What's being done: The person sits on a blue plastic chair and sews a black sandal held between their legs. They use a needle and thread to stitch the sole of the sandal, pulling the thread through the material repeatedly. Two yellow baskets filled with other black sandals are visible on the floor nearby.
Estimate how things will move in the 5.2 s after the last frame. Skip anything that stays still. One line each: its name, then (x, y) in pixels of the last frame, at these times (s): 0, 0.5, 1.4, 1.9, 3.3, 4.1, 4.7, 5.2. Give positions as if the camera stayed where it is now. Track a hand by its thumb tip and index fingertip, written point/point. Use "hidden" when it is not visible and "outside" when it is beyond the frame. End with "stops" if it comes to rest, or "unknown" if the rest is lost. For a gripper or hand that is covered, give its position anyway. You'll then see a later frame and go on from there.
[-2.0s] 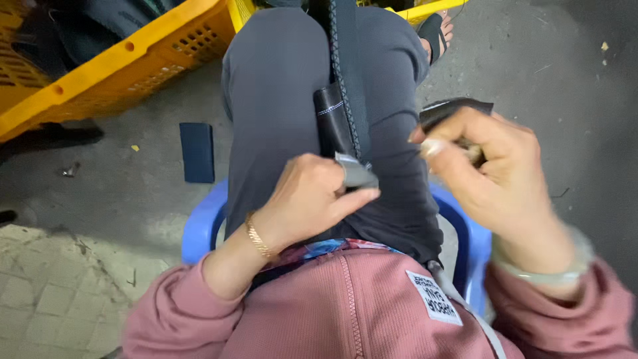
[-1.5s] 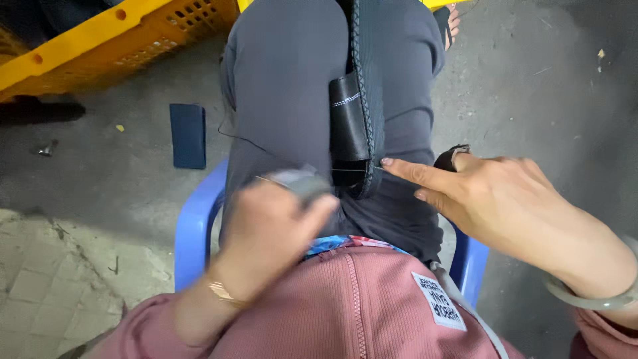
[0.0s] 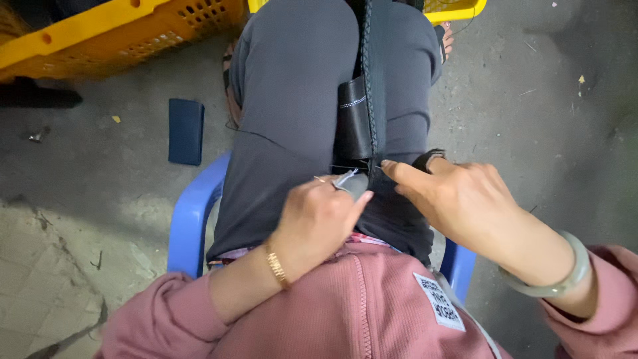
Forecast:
black leather sandal: (365, 102) (372, 98) (371, 101) (374, 96) (385, 82) (385, 88) (384, 90) (391, 92)
wooden-handled sewing awl: (417, 179) (414, 173) (474, 200) (425, 201) (476, 183) (462, 178) (479, 186) (469, 172)
thin black thread: (294, 153) (282, 138) (397, 168) hidden hidden hidden (485, 175) hidden
left hand: (371, 196)/(342, 211) (361, 157)/(369, 150) (370, 173)/(386, 146) (369, 175)/(392, 145) (427, 199)/(427, 115) (451, 198)/(453, 132) (445, 200)/(440, 145) (447, 194)/(417, 186)
right hand: (406, 189)/(392, 164) (413, 183)/(390, 143) (482, 205)/(429, 171) (422, 210)/(413, 151) (489, 145)/(473, 167) (474, 142)/(471, 159) (498, 151)/(482, 165) (486, 137)/(476, 152)

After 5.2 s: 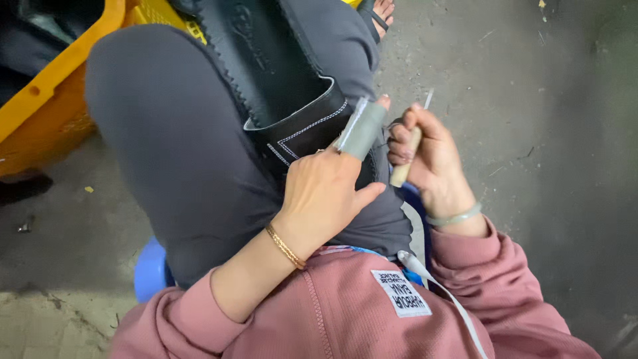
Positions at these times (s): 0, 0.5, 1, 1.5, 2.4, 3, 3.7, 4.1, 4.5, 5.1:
black leather sandal: (289, 98) (289, 94) (286, 110) (283, 114) (284, 105) (287, 110) (288, 107) stops
wooden-handled sewing awl: (411, 148) (406, 149) (410, 178) (398, 174) (476, 139) (373, 198) (369, 199) (364, 192) stops
left hand: (378, 183)/(343, 185) (378, 177)/(345, 180) (322, 207)/(310, 135) (314, 209)/(302, 143) (329, 202)/(313, 179) (337, 233)/(335, 181) (336, 228)/(322, 215) (334, 218)/(327, 213) (330, 215)/(328, 209) (329, 216)/(326, 210)
right hand: (417, 108)/(411, 125) (409, 110)/(403, 127) (407, 140)/(407, 169) (398, 138)/(395, 166) (469, 110)/(461, 108) (367, 209)/(354, 174) (362, 203)/(346, 170) (364, 199)/(350, 163) (359, 193)/(352, 160) (360, 186)/(355, 157)

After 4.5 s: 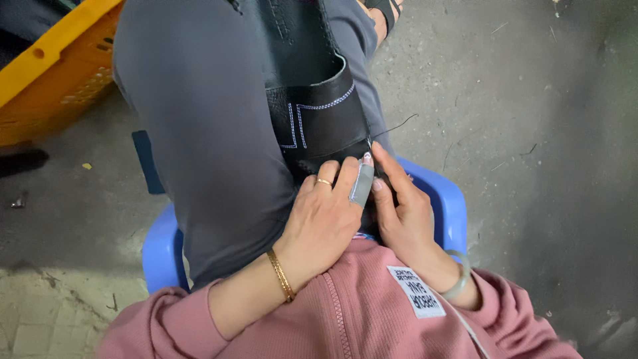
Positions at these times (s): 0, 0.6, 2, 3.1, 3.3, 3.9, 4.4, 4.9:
black leather sandal: (311, 86) (310, 85) (296, 100) (301, 100) (300, 98) (296, 99) stops
wooden-handled sewing awl: (385, 182) (387, 178) (382, 163) (372, 172) (367, 173) (364, 172) (371, 172) (387, 181)
thin black thread: (395, 127) (395, 127) (220, 154) (241, 150) (237, 148) (216, 178) (303, 165) hidden
left hand: (350, 202)/(347, 197) (348, 204)/(345, 197) (304, 179)/(309, 170) (317, 175)/(302, 196) (319, 176)/(303, 193) (300, 175)/(304, 164) (302, 181)/(297, 178) (303, 169)/(307, 132)
right hand: (380, 181)/(376, 146) (381, 174)/(378, 144) (381, 174)/(353, 138) (370, 173)/(342, 162) (361, 168)/(337, 160) (358, 175)/(334, 145) (364, 170)/(335, 155) (414, 175)/(343, 162)

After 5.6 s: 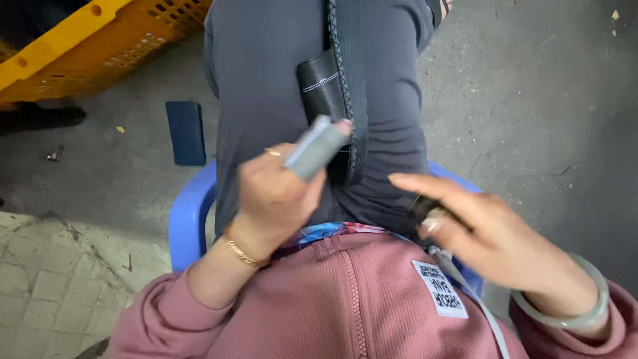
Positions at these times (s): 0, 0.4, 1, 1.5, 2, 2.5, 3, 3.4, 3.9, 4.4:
black leather sandal: (341, 86) (343, 85) (343, 78) (343, 80) (346, 80) (346, 80) (346, 80) (346, 80) (332, 90) (350, 76)
wooden-handled sewing awl: (437, 210) (416, 165) (414, 181) (411, 187) (492, 160) (425, 160) (419, 149) (418, 161) (383, 158) (416, 135)
thin black thread: hidden (374, 148) (371, 153) (367, 170) (368, 161) (370, 152) (366, 148) (391, 144) (452, 145) hidden
left hand: (317, 156)/(334, 132) (310, 176)/(298, 175) (354, 176)/(360, 141) (356, 174)/(381, 139) (325, 150)/(334, 119) (341, 160)/(320, 156) (250, 135)/(230, 156) (304, 210)/(313, 207) (320, 170)/(320, 187) (338, 164)/(317, 179)
right hand: (430, 216)/(397, 180) (382, 171)/(387, 161) (397, 164)/(380, 162) (389, 180)/(368, 177) (467, 146)/(465, 107) (382, 160)/(381, 156) (384, 148)/(387, 149) (400, 133)/(403, 154) (374, 119)/(381, 139) (411, 90)/(413, 112)

